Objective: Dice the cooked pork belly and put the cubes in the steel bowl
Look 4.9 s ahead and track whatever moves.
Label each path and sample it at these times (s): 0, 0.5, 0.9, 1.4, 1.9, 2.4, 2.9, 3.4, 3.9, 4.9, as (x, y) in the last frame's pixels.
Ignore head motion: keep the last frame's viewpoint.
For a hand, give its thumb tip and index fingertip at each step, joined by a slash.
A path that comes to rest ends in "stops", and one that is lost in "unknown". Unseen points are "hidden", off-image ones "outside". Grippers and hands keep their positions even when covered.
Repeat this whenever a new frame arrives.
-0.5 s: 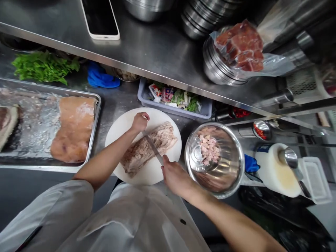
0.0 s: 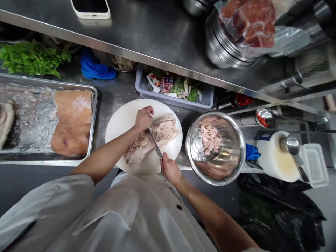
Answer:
steel cleaver: (156, 146) (160, 150) (170, 152) (170, 146) (169, 148) (155, 152) (149, 152) (136, 136) (140, 138) (155, 144)
skin-on pork belly slab: (151, 140) (151, 140) (132, 140) (127, 130) (137, 146) (135, 147) (136, 147) (140, 147) (139, 146) (126, 151)
left hand: (147, 116)/(151, 115) (144, 119)/(145, 114) (138, 155)/(142, 138) (119, 140)/(132, 127) (129, 153)/(146, 144) (129, 140)/(130, 138) (131, 140)/(131, 138) (134, 139)/(132, 138) (132, 140)/(131, 138) (116, 150)/(106, 143)
right hand: (160, 160)/(160, 157) (171, 171)/(169, 163) (183, 171)/(181, 163) (180, 164)/(178, 157) (177, 169)/(175, 163) (172, 181)/(169, 175) (166, 177)/(165, 173) (153, 156)/(153, 153) (159, 164)/(157, 158) (167, 161)/(165, 155)

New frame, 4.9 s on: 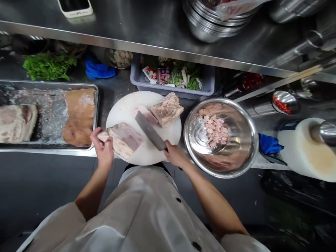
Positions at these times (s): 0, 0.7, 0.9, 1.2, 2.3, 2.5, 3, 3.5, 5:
steel cleaver: (152, 133) (150, 123) (157, 141) (156, 141) (132, 122) (133, 117) (141, 136) (142, 127) (134, 133)
skin-on pork belly slab: (123, 139) (129, 123) (127, 131) (130, 133) (132, 143) (131, 144) (133, 143) (134, 140) (135, 140)
left hand: (111, 136)/(103, 130) (126, 139)/(120, 131) (131, 147)/(131, 138) (135, 126)/(133, 117) (133, 132)/(134, 128) (133, 132)/(134, 127) (132, 132)/(132, 126) (131, 132)/(131, 128) (129, 131)/(130, 128)
right hand: (163, 150)/(162, 144) (160, 145)/(159, 137) (167, 158)/(166, 151) (167, 158)/(166, 152) (145, 145)/(143, 137) (141, 136)/(143, 132) (153, 158)/(151, 151) (153, 150)/(153, 145) (148, 156)/(145, 146)

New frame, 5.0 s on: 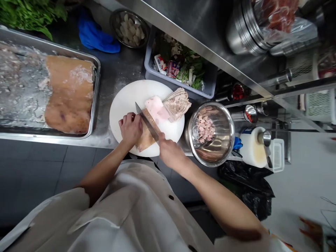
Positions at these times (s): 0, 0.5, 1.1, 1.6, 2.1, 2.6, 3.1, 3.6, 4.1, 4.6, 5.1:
steel cleaver: (149, 124) (148, 123) (147, 131) (138, 116) (138, 117) (144, 129) (143, 134) (141, 129) (134, 117) (145, 139) (140, 129)
left hand: (140, 121)/(140, 118) (139, 122)/(140, 119) (134, 124)/(137, 121) (136, 124)/(138, 122) (135, 122)/(137, 122) (133, 123)/(136, 121) (130, 125)/(133, 125) (131, 125)/(133, 124) (131, 125)/(133, 125) (129, 124)/(132, 124) (128, 124)/(131, 123)
right hand: (164, 148)/(159, 138) (159, 146)/(157, 140) (164, 158)/(160, 151) (150, 137)/(150, 132) (149, 136)/(147, 130) (155, 150)/(154, 145) (161, 162)/(156, 156) (157, 154)/(154, 148) (144, 141)/(144, 138) (158, 161)/(155, 151) (151, 151)/(151, 143)

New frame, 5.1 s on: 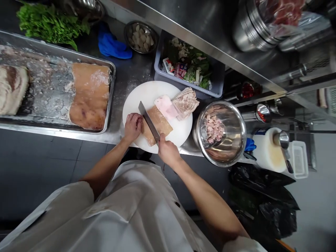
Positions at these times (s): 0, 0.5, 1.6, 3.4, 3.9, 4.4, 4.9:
steel cleaver: (151, 125) (150, 131) (140, 115) (202, 136) (183, 145) (175, 135) (168, 118)
skin-on pork belly slab: (155, 125) (155, 125) (154, 121) (156, 118) (156, 117) (154, 118) (152, 117)
pork belly strip: hidden hidden hidden (145, 137) (143, 130) (142, 127) (142, 127)
left hand: (140, 120)/(143, 119) (139, 122)/(141, 121) (139, 122)/(141, 122) (144, 139)/(153, 128) (142, 138)/(146, 131) (149, 120)/(165, 112) (148, 120)/(158, 106)
right hand: (162, 146)/(161, 138) (167, 158)/(163, 152) (151, 136)/(151, 134) (196, 155)/(195, 150) (193, 160)/(190, 155) (182, 151)/(180, 147) (175, 134)/(173, 129)

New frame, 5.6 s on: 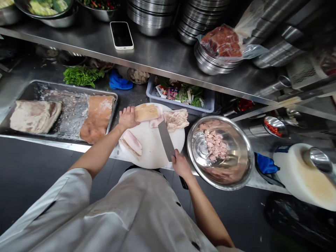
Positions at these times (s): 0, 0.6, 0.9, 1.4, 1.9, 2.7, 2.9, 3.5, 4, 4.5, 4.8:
steel cleaver: (167, 143) (172, 153) (171, 153) (175, 156) (166, 145) (164, 150) (165, 151) (164, 156) (161, 156) (157, 155) (161, 152)
pork belly strip: (133, 141) (141, 130) (132, 121) (154, 144) (155, 145) (153, 146) (152, 147) (149, 149) (147, 149) (145, 149) (145, 146)
pork belly strip: (129, 147) (142, 134) stops
left hand: (140, 122)/(134, 106) (143, 139)/(139, 129) (140, 128)/(137, 125) (157, 146)/(158, 141) (159, 145)/(161, 144) (157, 145)/(157, 146) (154, 146)/(156, 146) (151, 147)/(153, 148) (148, 148)/(150, 149) (148, 152)/(149, 146) (147, 148)/(148, 145)
right hand: (174, 157)/(174, 152) (180, 171)/(179, 163) (180, 171)/(177, 164) (185, 177)/(182, 169) (181, 167)/(177, 161) (178, 173)/(175, 165) (178, 172)/(175, 165) (177, 176)/(174, 169) (177, 176)/(173, 169) (168, 170)/(167, 166) (178, 172)/(175, 166)

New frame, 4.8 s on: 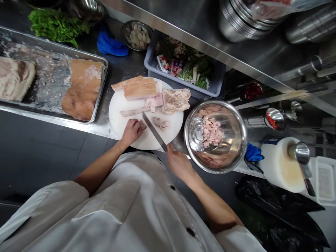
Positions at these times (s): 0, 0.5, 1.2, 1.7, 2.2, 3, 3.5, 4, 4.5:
steel cleaver: (156, 134) (146, 125) (148, 137) (145, 136) (140, 128) (162, 135) (148, 122) (148, 128) (138, 120)
pork belly strip: (139, 127) (138, 127) (132, 129) (130, 130) (132, 130) hidden hidden hidden hidden
pork belly strip: (134, 111) (134, 111) (134, 111) (134, 111) (134, 111) (136, 120) (137, 119) (133, 119) (129, 119)
left hand: (141, 128)/(142, 126) (139, 128)/(141, 127) (134, 129)/(137, 130) (131, 128)/(135, 128) (131, 128)/(134, 129) (134, 127)/(134, 123) (138, 121)/(140, 122) (135, 120)/(138, 121) (132, 121)/(133, 123)
right hand: (171, 155)/(168, 149) (163, 147)/(158, 139) (165, 157)/(159, 148) (160, 155)/(158, 149) (153, 147)/(153, 143) (168, 155)/(167, 147) (159, 143)/(158, 139) (157, 146)/(155, 141) (150, 143)/(150, 139)

